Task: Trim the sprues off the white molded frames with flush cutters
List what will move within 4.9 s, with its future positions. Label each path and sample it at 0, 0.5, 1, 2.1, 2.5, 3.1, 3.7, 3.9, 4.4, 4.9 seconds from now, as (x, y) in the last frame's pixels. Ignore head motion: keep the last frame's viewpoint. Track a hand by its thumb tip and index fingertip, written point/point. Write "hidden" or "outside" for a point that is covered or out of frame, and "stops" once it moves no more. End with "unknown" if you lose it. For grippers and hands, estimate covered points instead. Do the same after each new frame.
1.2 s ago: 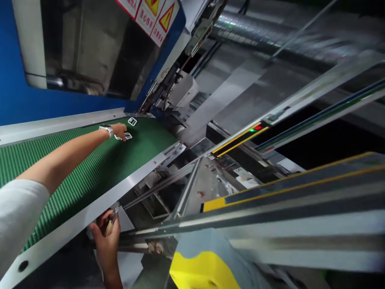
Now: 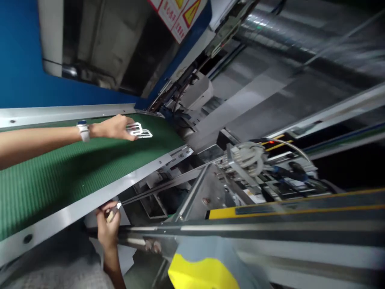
white molded plastic frames: (138, 131) outside hidden hidden hidden hidden hidden hidden hidden hidden
flush cutters with beige handles: (114, 212) outside outside outside outside outside outside outside outside outside
left hand: (133, 139)/(129, 133) outside outside outside outside outside outside outside outside unknown
right hand: (98, 208)/(103, 211) outside outside unknown

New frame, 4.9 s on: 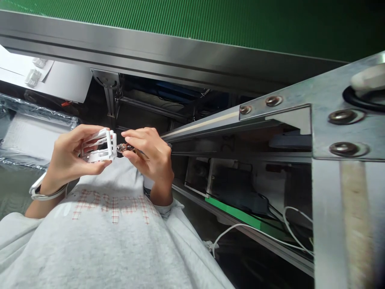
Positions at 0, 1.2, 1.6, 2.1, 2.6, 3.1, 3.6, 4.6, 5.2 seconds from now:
white molded plastic frames: (100, 146) (95, 148) (96, 147) (98, 151) (90, 143) (106, 148) stops
flush cutters with beige handles: (125, 149) (121, 150) (122, 150) (131, 146) (131, 142) (133, 151) (132, 152) (129, 154) (128, 151)
left hand: (112, 160)/(107, 133) (105, 163)/(103, 137) (105, 162)/(104, 136) (109, 169)/(108, 136) (111, 160)/(97, 124) (117, 160)/(117, 132) (119, 166)/(123, 136) stops
right hand: (122, 156)/(120, 145) (118, 156)/(117, 147) (119, 154)/(120, 145) (123, 154)/(129, 145) (124, 148)/(130, 140) (123, 157)/(128, 144) (124, 158)/(126, 147) (121, 159)/(124, 150) (125, 154)/(125, 151)

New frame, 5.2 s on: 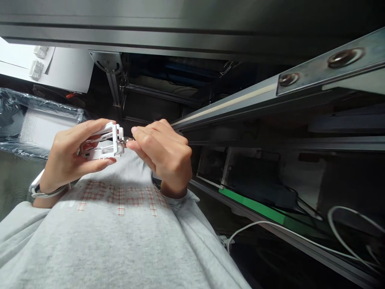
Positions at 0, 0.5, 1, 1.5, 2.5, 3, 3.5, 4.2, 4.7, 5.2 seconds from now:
white molded plastic frames: (105, 141) (101, 143) (104, 161) (107, 165) (94, 162) (78, 189) (79, 169) (95, 139) (97, 129) (99, 130)
flush cutters with beige handles: (128, 140) (135, 138) (123, 140) (121, 139) (127, 140) (150, 172) (152, 147) (145, 129) (122, 143) (120, 143)
left hand: (119, 159)/(119, 124) (112, 164)/(111, 122) (109, 176)/(113, 134) (116, 181)/(116, 143) (106, 185)/(95, 140) (93, 205)/(97, 155) (59, 198)/(101, 151) (89, 162)/(111, 127) (108, 139)/(103, 116) (110, 137)/(104, 113)
right hand: (124, 143)/(125, 141) (135, 137)/(130, 136) (125, 139)/(126, 139) (123, 138)/(126, 142) (132, 137)/(126, 143) (152, 147)/(130, 175) (117, 156)/(134, 133) (133, 127)/(130, 108) (113, 140)/(113, 135) (114, 149)/(113, 138)

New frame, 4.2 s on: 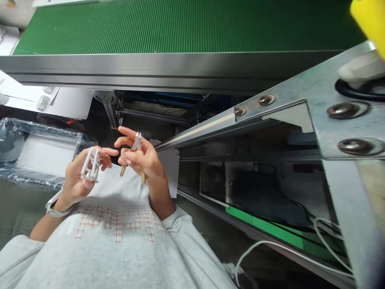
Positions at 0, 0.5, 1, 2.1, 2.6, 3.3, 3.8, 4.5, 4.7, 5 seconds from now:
white molded plastic frames: (91, 165) (94, 154) (95, 154) (95, 151) (99, 152) (98, 155) (99, 154) stops
flush cutters with beige handles: (135, 153) (117, 164) (116, 164) (127, 163) (129, 163) (132, 165) (128, 168) (130, 166) (130, 165) (135, 165)
left hand: (85, 185)/(106, 153) (104, 163)/(99, 142) (105, 160)/(101, 140) (104, 158)/(91, 135) (106, 157)/(95, 136) (104, 161)/(91, 139) (106, 159)/(95, 140) (107, 156)/(95, 140) (106, 156)/(96, 139) (109, 158)/(94, 138)
right hand: (124, 152)/(122, 136) (109, 162)/(109, 157) (110, 170)/(109, 160) (129, 173)/(129, 156) (133, 174)/(132, 158) (135, 178)/(135, 160) (132, 180)/(132, 164) (133, 178)/(132, 162) (132, 178)/(132, 161) (133, 182)/(139, 159)

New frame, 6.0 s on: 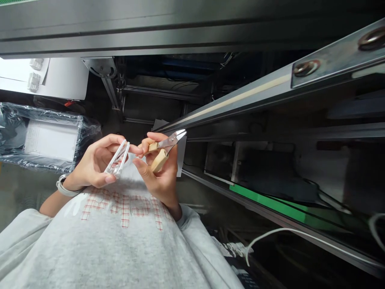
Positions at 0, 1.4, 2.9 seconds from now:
white molded plastic frames: (118, 158) (131, 153) (79, 105)
flush cutters with beige handles: (164, 148) (161, 149) (89, 90)
left hand: (123, 179)/(126, 148) (137, 169)/(136, 143) (81, 113)/(87, 100)
right hand: (131, 160)/(146, 135) (139, 169)/(140, 138) (74, 99)/(83, 96)

